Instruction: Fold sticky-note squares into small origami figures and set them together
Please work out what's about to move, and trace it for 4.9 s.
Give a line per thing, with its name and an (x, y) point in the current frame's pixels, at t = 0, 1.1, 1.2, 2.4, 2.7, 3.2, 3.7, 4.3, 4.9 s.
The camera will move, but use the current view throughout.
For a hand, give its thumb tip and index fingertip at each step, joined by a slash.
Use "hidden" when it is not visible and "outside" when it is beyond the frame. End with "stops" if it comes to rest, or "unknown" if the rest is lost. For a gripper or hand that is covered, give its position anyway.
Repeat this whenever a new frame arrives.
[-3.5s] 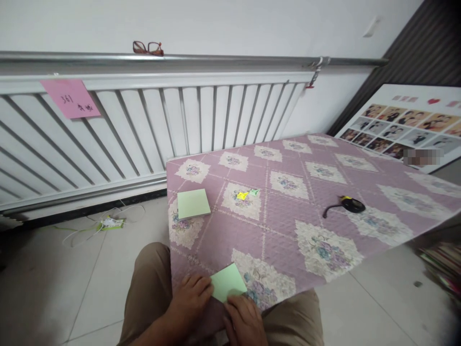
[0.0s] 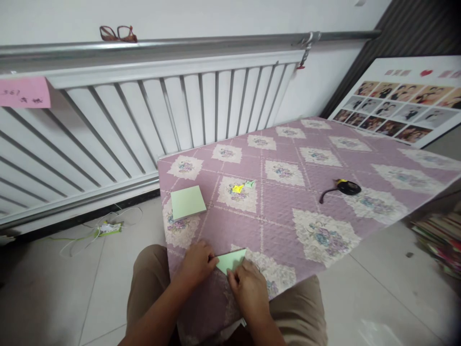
left hand: (215, 259)/(212, 260) (216, 259)/(212, 259) (216, 259)/(212, 260) (208, 258)/(206, 257) (206, 255)/(207, 256) (214, 282)/(220, 266) (221, 287)/(229, 270) (227, 291)/(235, 276) (228, 295)/(236, 278)
right hand: (233, 270)/(236, 280) (230, 271)/(226, 267) (228, 275)/(220, 269) (223, 291)/(220, 272) (229, 293)/(225, 277) (231, 293)/(226, 277) (239, 294)/(230, 279) (238, 280)/(233, 261) (231, 287)/(223, 259)

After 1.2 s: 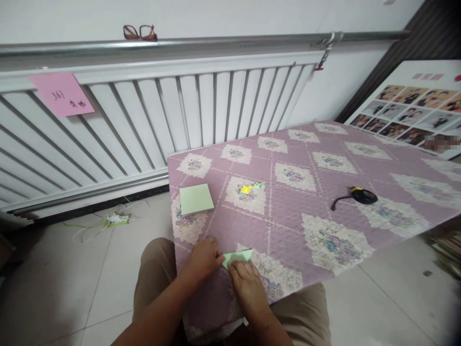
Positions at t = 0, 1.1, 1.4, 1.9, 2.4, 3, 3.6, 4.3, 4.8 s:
left hand: (222, 257)/(218, 257) (214, 255)/(213, 254) (213, 252)/(213, 253) (219, 279)/(226, 264) (227, 284)/(234, 268) (232, 289)/(240, 275) (232, 293)/(242, 277) (217, 271)/(222, 255) (228, 262)/(229, 265)
right hand: (234, 273)/(226, 267) (228, 289)/(226, 270) (233, 291)/(230, 275) (236, 291)/(232, 275) (244, 293)/(236, 278) (243, 280)/(239, 261) (236, 285)/(230, 257) (237, 281)/(228, 259) (240, 274)/(230, 261)

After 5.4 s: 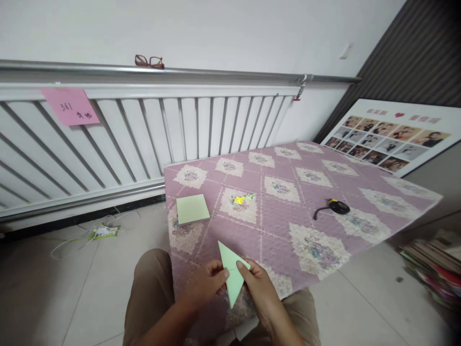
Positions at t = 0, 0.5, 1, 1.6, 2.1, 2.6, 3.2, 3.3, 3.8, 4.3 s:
folded light green paper: (233, 272) (234, 275) (237, 280) (238, 285) (237, 285) (238, 283) (233, 278) (233, 278) (235, 278) (239, 279)
left hand: (230, 270)/(228, 271) (229, 268)/(228, 275) (232, 268)/(230, 276) (234, 265)/(230, 272) (233, 266)/(231, 265) (228, 271)/(231, 257) (229, 266)/(226, 280) (229, 267)/(224, 279) (232, 268)/(229, 280) (237, 275)/(236, 275)
right hand: (236, 261)/(235, 270) (239, 263)/(235, 265) (237, 266)/(232, 271) (236, 269)/(230, 274) (236, 268)/(230, 270) (239, 268)/(233, 266) (243, 268)/(239, 277) stops

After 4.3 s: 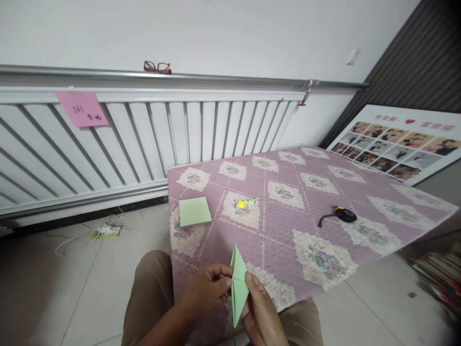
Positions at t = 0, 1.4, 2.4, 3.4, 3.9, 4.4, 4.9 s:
folded light green paper: (239, 284) (231, 285) (232, 292) (234, 298) stops
left hand: (238, 280)/(237, 280) (226, 276)/(225, 275) (227, 283)/(227, 285) (228, 280)/(229, 292) stops
right hand: (244, 273)/(240, 271) (252, 281)/(239, 280) (243, 289)/(233, 292) (241, 290)/(234, 295) (240, 292)/(234, 293) (239, 288)/(234, 294) (235, 283)/(233, 293)

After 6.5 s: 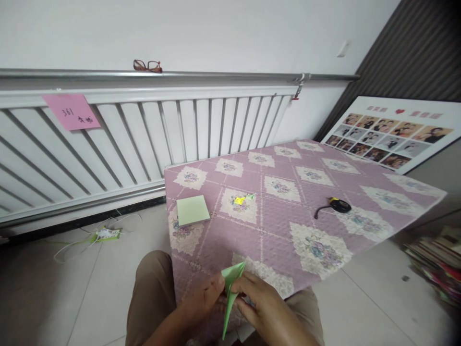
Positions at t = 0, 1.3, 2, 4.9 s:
folded light green paper: (230, 286) (232, 289) (237, 289) (247, 279)
left hand: (225, 276)/(238, 284) (226, 275)/(238, 269) (222, 294)/(225, 297) unknown
right hand: (239, 302)/(232, 300) (237, 307)/(232, 307) (242, 306)/(247, 315) (250, 273)/(252, 283)

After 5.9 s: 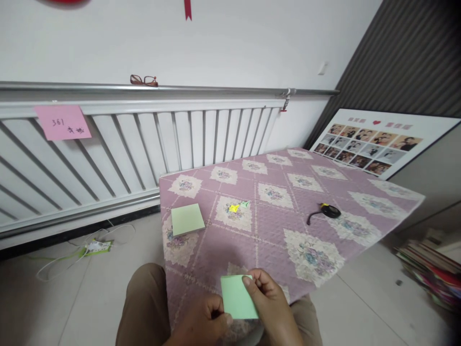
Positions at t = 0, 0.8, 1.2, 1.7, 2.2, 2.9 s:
folded light green paper: (239, 297) (219, 289) stops
left hand: (227, 318)/(222, 323) (212, 307)/(212, 319) (209, 300)/(215, 300) (212, 315)/(221, 303) (209, 313)/(219, 299) (206, 300)/(214, 286)
right hand: (244, 275)/(246, 285) (225, 272)/(224, 277) (224, 273)/(224, 277) (235, 274)/(229, 266) (221, 319)/(215, 300) (217, 334)/(211, 303)

